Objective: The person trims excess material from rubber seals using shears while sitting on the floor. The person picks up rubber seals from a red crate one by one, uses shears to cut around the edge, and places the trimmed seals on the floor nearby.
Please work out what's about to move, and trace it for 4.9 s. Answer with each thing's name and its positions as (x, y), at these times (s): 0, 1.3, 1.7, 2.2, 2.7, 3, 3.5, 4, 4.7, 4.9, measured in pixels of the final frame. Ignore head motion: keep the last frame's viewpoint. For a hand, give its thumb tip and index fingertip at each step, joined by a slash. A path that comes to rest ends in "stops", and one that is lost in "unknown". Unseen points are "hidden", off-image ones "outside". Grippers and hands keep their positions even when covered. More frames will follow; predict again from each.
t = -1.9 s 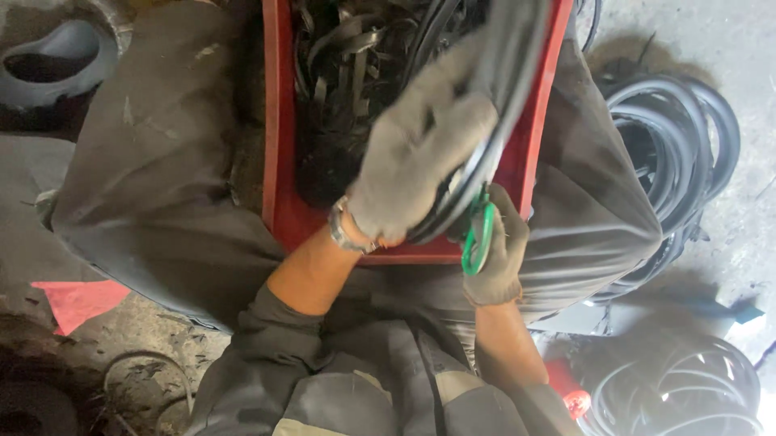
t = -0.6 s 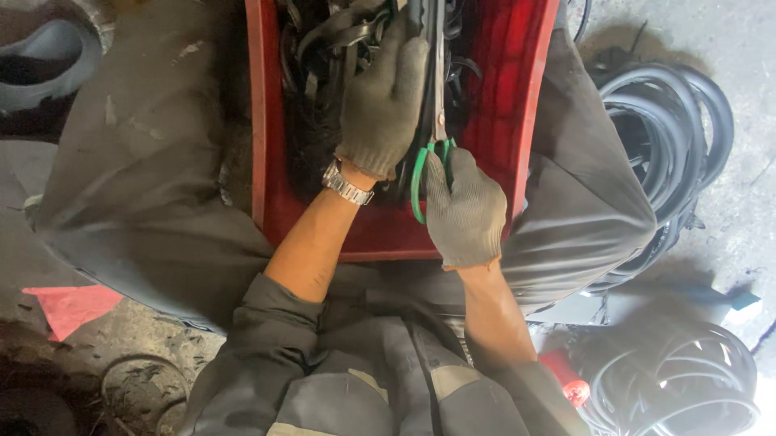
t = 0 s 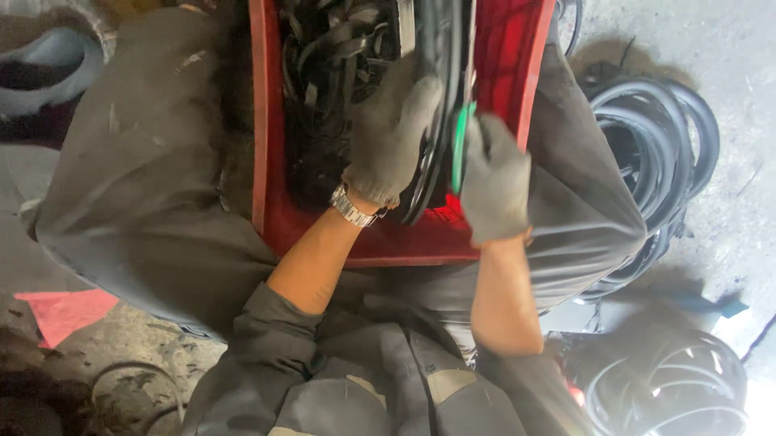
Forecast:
green-handled shears: (468, 97) (421, 168) (430, 124) (454, 112) (484, 223) (462, 166) (420, 177) (413, 161) (442, 133) (433, 154)
black rubber ring seal: (443, 85) (409, 89) (411, 93) (426, 99) (518, 91) (449, 76) (418, 77) (399, 76) (426, 75) (424, 83)
left hand: (431, 78)/(431, 49) (405, 76)/(380, 25) (409, 71)/(381, 13) (430, 118)/(409, 62) (495, 141)/(504, 92) (461, 79)/(454, 62) (402, 54)/(391, 15) (382, 60)/(373, 7) (425, 87)/(391, 24) (417, 70)/(392, 6)
right hand: (472, 120)/(468, 122) (409, 199)/(422, 194) (423, 154)/(436, 168) (460, 132)/(446, 145) (499, 184)/(482, 166) (462, 191)/(450, 196) (414, 208)/(427, 190) (406, 194)/(418, 183) (441, 160)/(441, 150) (429, 188)/(424, 187)

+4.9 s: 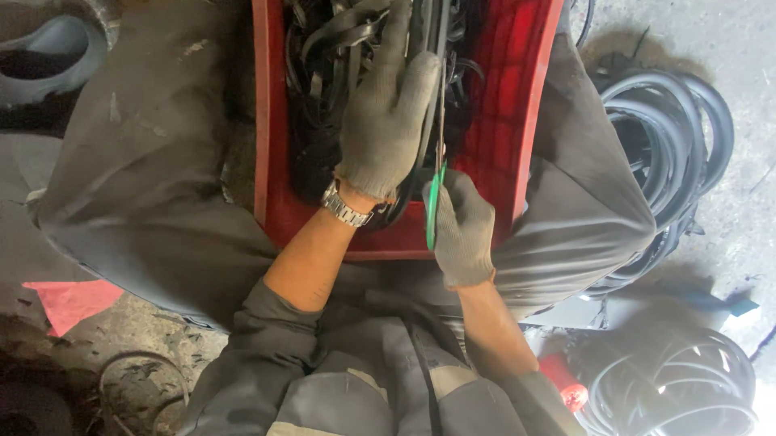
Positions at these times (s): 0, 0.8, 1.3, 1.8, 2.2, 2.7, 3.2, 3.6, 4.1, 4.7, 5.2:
green-handled shears: (440, 151) (420, 162) (420, 124) (447, 66) (449, 154) (473, 178) (435, 176) (436, 167) (439, 138) (498, 75) (454, 152)
black rubber ring seal: (432, 79) (415, 76) (409, 84) (430, 78) (431, 101) (483, 60) (453, 61) (454, 58) (443, 64) (477, 69) (456, 69)
left hand: (425, 65)/outside (407, 62)/(389, 6) (397, 59)/(380, 4) (423, 83)/(403, 30) (432, 56)/(439, 28) (473, 88)/(467, 40) (445, 55)/outside (440, 65)/(433, 16) (436, 55)/(425, 5) (463, 89)/(455, 43) (439, 67)/(436, 17)
right hand: (436, 187)/(430, 185) (410, 196)/(424, 187) (412, 156)/(422, 156) (452, 81)/(450, 97) (450, 179)/(436, 184) (473, 208)/(455, 207) (426, 206)/(436, 191) (421, 195)/(438, 180) (424, 168)/(435, 167) (489, 108)/(488, 109) (448, 184)/(445, 184)

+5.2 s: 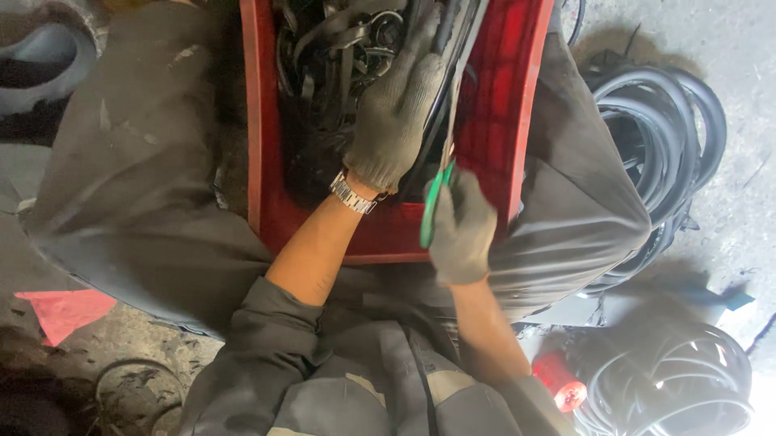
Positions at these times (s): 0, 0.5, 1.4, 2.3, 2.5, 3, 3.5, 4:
green-handled shears: (449, 150) (427, 160) (469, 68) (435, 161) (432, 150) (438, 115) (478, 45) (476, 122)
black rubber ring seal: (449, 67) (437, 59) (444, 59) (445, 61) (438, 63) (431, 70) (447, 74) (446, 92)
left hand: (432, 65)/(428, 15) (428, 57)/(421, 7) (433, 67)/(430, 22) (435, 70)/(427, 20) (424, 65)/(414, 12) (423, 60)/(410, 9) (438, 69)/(429, 18) (442, 48)/(449, 10)
right hand: (443, 183)/(440, 183) (413, 190)/(430, 181) (460, 90)/(462, 108) (422, 192)/(433, 186) (419, 180)/(432, 175) (427, 144)/(436, 151) (478, 60)/(481, 85) (482, 150)/(462, 158)

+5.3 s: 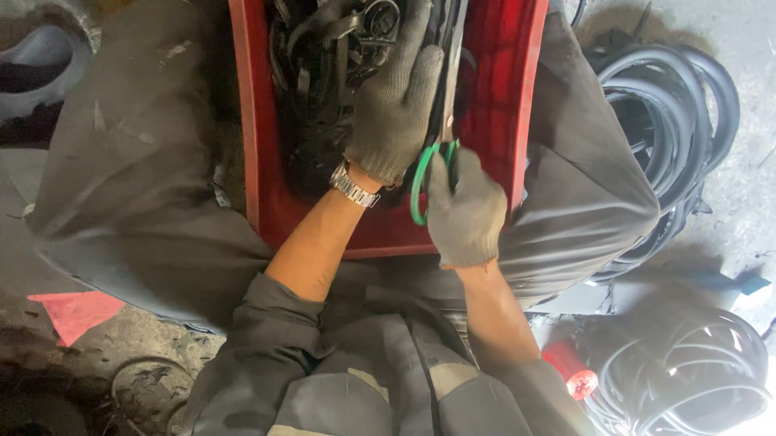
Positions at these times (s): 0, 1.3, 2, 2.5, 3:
green-handled shears: (447, 126) (478, 171) (432, 151) (450, 144) (464, 141)
black rubber ring seal: (441, 67) (477, 71) (426, 54) (397, 65) (335, 73)
left hand: (438, 60)/(423, 0) (470, 87)/(456, 32) (411, 51)/outside (372, 44)/outside (340, 7)/outside
right hand: (438, 156)/(447, 162) (472, 204)/(457, 197) (424, 185)/(432, 171) (440, 177)/(434, 166) (441, 179)/(443, 157)

